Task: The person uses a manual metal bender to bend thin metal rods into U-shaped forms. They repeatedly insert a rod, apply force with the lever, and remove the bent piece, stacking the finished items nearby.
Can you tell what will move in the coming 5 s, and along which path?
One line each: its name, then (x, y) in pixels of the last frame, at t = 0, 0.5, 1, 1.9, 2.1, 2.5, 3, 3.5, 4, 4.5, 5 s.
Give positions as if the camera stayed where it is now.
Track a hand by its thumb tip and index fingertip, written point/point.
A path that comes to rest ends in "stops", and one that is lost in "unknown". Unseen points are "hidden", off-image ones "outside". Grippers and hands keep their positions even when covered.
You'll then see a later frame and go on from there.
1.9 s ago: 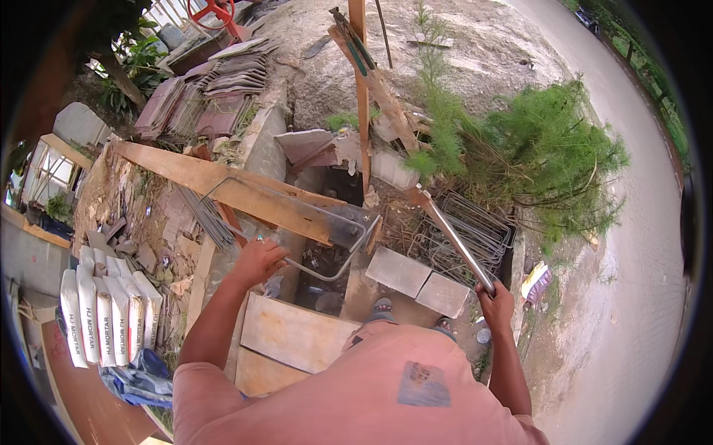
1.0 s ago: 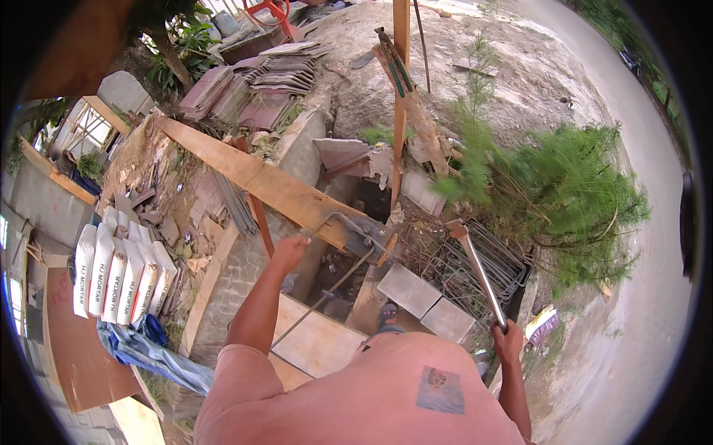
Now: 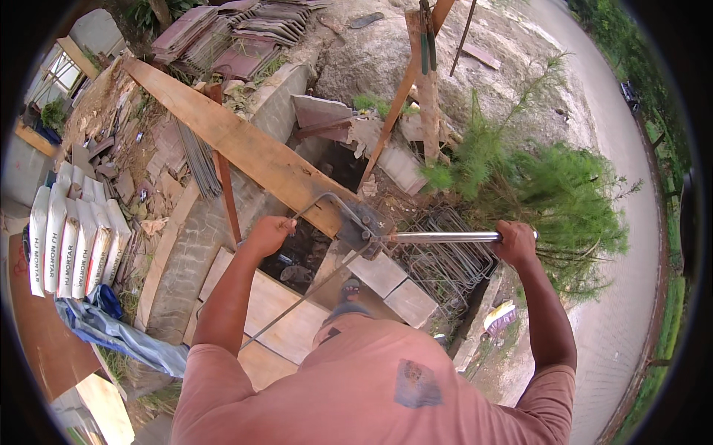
chrome-handled bending lever: (451, 237) (448, 216) (438, 216) (426, 271) (410, 296) (418, 288) (418, 297) (387, 312) (470, 284) hidden hidden
thin steel rod: (336, 270) (341, 275) (338, 277) (323, 247) (333, 250) (332, 259) (330, 248) (329, 247) (350, 271) (394, 318) (482, 308)
left hand: (295, 221)/(290, 230) (295, 223)/(291, 235) (296, 223)/(292, 233) (291, 196)/(284, 209) (302, 199)/(294, 213) (303, 204)/(295, 219) (301, 192)/(294, 209) (298, 195)/(289, 208) (303, 237)/(300, 251) (378, 318)/(374, 314) (488, 284)/(492, 261)
right hand: (494, 241)/(502, 236) (491, 197)/(491, 189) (491, 193)/(491, 186) (463, 315)/(471, 316) (425, 348)/(437, 354) (442, 342)/(456, 345) (433, 341)/(446, 352) (390, 364)/(399, 372) (459, 345)/(462, 351) (394, 443)/(393, 444) (423, 425)/(419, 432)

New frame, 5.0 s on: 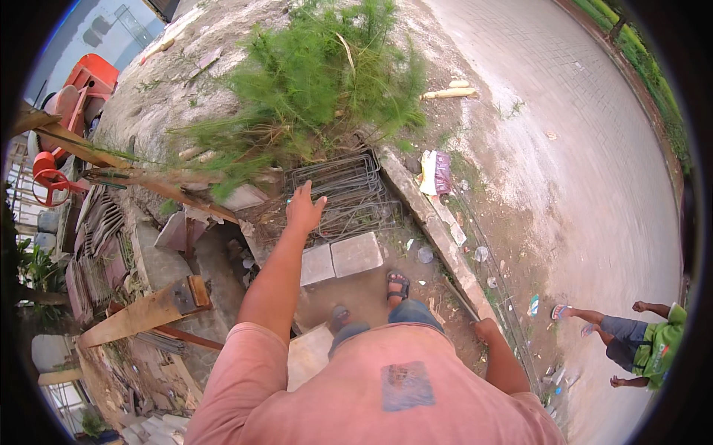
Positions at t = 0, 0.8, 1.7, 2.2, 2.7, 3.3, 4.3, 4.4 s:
chrome-handled bending lever: hidden (274, 237) (130, 302) (136, 295) (137, 289) (133, 293) (129, 292) (128, 287)
thin steel rod: hidden hidden hidden hidden hidden (202, 329) (206, 386) (206, 393)
left hand: (324, 198)/(308, 181) (332, 389)/(340, 394) (262, 335)/(269, 334) (240, 340)/(247, 342) (189, 331)/(193, 331) (252, 337)/(255, 338) (289, 390)/(297, 385) (288, 395)/(297, 389)
right hand: (471, 324)/(479, 331) (325, 245)/(341, 239) (147, 297)/(134, 291) (156, 299)/(145, 291) (157, 302)/(145, 292) (155, 298)/(143, 290) (142, 283)/(135, 275) (138, 275)/(137, 269)

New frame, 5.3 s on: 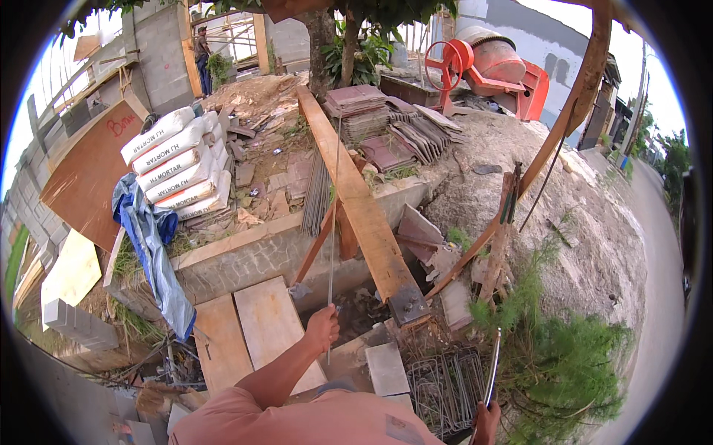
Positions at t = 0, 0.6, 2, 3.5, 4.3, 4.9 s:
chrome-handled bending lever: (492, 369) (475, 324) (474, 411) (484, 440) (476, 438) (475, 442)
thin steel rod: (334, 217) (363, 227) (417, 314) (415, 320) stops
left hand: (332, 302)/(334, 314) (387, 287)/(389, 301) (403, 295)/(399, 291) (401, 263)/(389, 249) stops
right hand: (481, 402)/(483, 402) (445, 365)/(449, 368) outside outside outside outside

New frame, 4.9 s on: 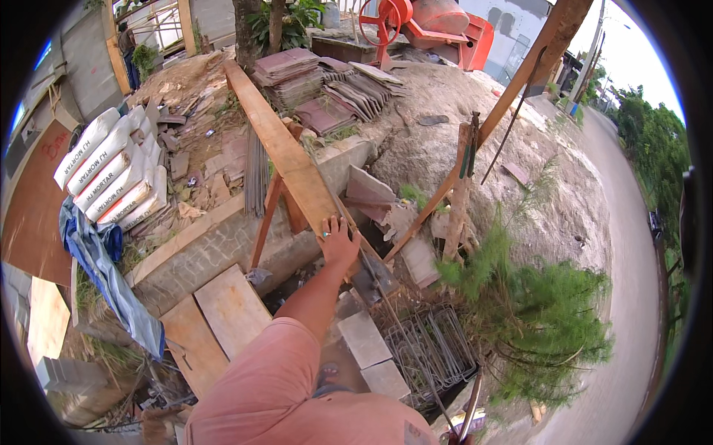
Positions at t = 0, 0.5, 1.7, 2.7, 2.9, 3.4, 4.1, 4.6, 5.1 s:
chrome-handled bending lever: (472, 405) (475, 355) (439, 293) (427, 267) (429, 264) (433, 257) (411, 326) (409, 329) (413, 336)
thin steel rod: (384, 297) (382, 301) (389, 306) (394, 340) (417, 371) (413, 347) (304, 329) (306, 334) (318, 330)
left hand: (356, 234)/(341, 219) (351, 232)/(336, 216) (357, 237)/(342, 221) (366, 352)/(377, 345) outside outside (214, 399)/(206, 403) (215, 411)/(210, 412) (209, 402)/(203, 401)
right hand: (453, 436)/(462, 434) (473, 385)/(481, 391) (466, 284)/(464, 281) (479, 270)/(483, 267) (477, 237)/(484, 235) (481, 267)/(484, 263) (429, 362)/(443, 364) (430, 365)/(442, 370) (430, 377)/(442, 388)

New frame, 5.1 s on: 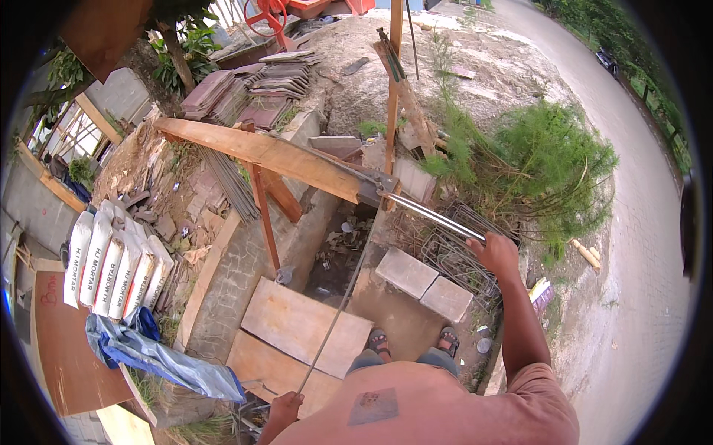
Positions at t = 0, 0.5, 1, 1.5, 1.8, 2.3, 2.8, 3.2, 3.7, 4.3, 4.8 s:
chrome-handled bending lever: (435, 217) (416, 235) (431, 234) (443, 243) (458, 245) (461, 234) (476, 265) (460, 231) (441, 220) (468, 226) (458, 201)
thin steel rod: (358, 270) (332, 255) (349, 257) (352, 227) (336, 228) (356, 87) (318, 145) (320, 248) (371, 245) (325, 231) (263, 203)
left hand: (303, 397)/(298, 402) (242, 337)/(236, 340) (316, 307)/(315, 307) (321, 268)/(314, 269) (306, 261)/(297, 261) (361, 101)/(357, 104) (308, 144)/(301, 145) (297, 277)/(287, 281) (364, 273)/(361, 276) (350, 236)/(352, 241) (268, 208)/(273, 217)
right hand: (471, 241)/(488, 248) (442, 275)/(457, 287) (456, 274)/(470, 279) (457, 288)/(467, 292) (459, 291)/(464, 301) (474, 277)/(480, 287) (487, 307)/(492, 312) (479, 270)/(486, 275) (466, 258)/(471, 260) (484, 268)/(491, 274) (477, 248)/(483, 251)

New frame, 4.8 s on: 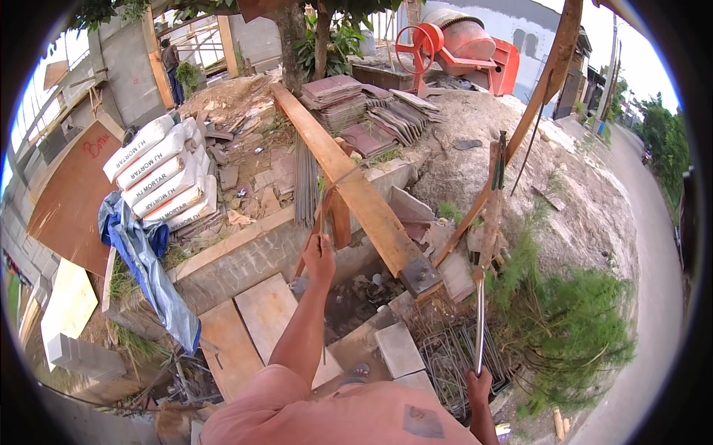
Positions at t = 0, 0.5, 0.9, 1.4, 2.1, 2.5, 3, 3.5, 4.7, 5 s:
chrome-handled bending lever: (480, 323) (510, 244) (510, 219) (506, 302) (497, 343) (496, 348) (482, 348) (476, 349) (483, 328) (480, 314)
thin steel rod: (322, 228) (235, 210) (293, 208) (378, 242) (397, 259) (397, 263) (391, 257) stops
left hand: (324, 235)/(322, 244) (245, 221)/(245, 235) (293, 221)/(286, 238) (367, 239)/(361, 255) (379, 264)/(371, 262) (382, 268)/(374, 268) (376, 261)/(368, 261) (374, 261)/(365, 261) stops
right hand: (468, 371)/(472, 376) (496, 309)/(500, 310) (500, 278)/(501, 277) (482, 345)/(484, 352) (468, 383)/(472, 392) (473, 389)/(477, 397) (463, 387)/(466, 397) (460, 387)/(462, 396) (521, 325)/(523, 324) (519, 294)/(519, 291)

